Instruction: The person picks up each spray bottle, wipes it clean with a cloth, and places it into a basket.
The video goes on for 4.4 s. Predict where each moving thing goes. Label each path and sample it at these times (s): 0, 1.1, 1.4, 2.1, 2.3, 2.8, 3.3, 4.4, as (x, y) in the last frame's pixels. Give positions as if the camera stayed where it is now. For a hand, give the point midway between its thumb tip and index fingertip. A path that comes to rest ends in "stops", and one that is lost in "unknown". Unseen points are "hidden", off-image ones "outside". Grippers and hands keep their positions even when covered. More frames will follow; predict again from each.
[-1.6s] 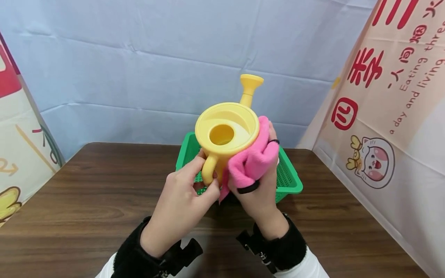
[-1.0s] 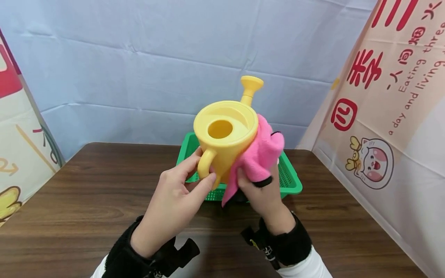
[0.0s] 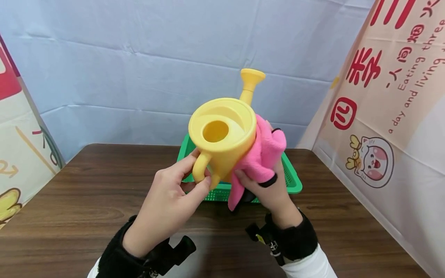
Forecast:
yellow watering can: (222, 134) (217, 132) (224, 138) (221, 134) (222, 134) (222, 133) (222, 144) (227, 161)
pink cloth with black trim: (262, 156) (249, 159) (272, 151) (255, 154) (247, 157) (244, 163) (270, 153) (274, 149)
left hand: (217, 174) (214, 171) (215, 174) (217, 163) (218, 163) (221, 168) (212, 171) (206, 180)
right hand: (246, 153) (247, 148) (261, 144) (244, 150) (245, 146) (246, 151) (259, 149) (273, 144)

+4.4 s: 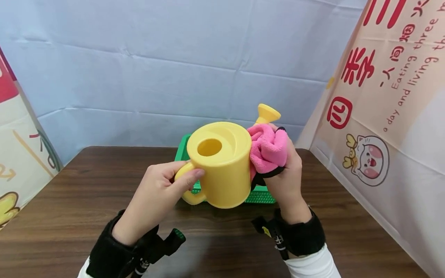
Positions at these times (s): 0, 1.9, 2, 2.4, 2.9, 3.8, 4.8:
yellow watering can: (221, 163) (217, 180) (215, 174) (215, 169) (205, 154) (213, 157) (215, 150)
pink cloth with black trim: (268, 151) hidden (279, 157) (265, 155) (230, 167) (250, 159) (271, 146)
left hand: (201, 182) (189, 204) (190, 201) (195, 196) (212, 187) (208, 190) (201, 186)

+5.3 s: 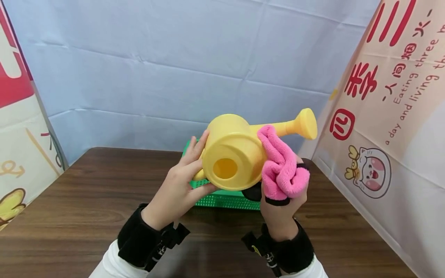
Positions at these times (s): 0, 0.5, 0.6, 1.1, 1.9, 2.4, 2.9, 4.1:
yellow watering can: (233, 151) (221, 139) (222, 141) (228, 156) (225, 164) (226, 160) (223, 157) (231, 148)
pink cloth with black trim: (281, 168) (298, 161) (302, 159) (262, 158) (248, 164) (250, 165) (248, 161) (255, 176)
left hand: (225, 179) (215, 184) (217, 185) (227, 192) (228, 198) (233, 200) (237, 204) (247, 192)

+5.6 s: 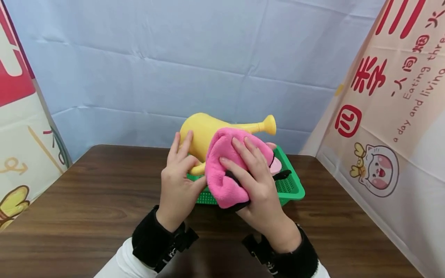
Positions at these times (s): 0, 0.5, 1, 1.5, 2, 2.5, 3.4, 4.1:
yellow watering can: (203, 136) (211, 133) (222, 141) (214, 139) (226, 142) (228, 142) (210, 142) (211, 159)
pink cloth with black trim: (233, 166) (236, 157) (269, 149) (252, 150) (274, 147) (272, 148) (269, 154) (215, 245)
left hand: (213, 171) (202, 153) (198, 154) (194, 158) (201, 159) (206, 162) (213, 156) (211, 166)
right hand: (226, 173) (235, 163) (262, 147) (250, 151) (258, 157) (259, 148) (271, 151) (227, 219)

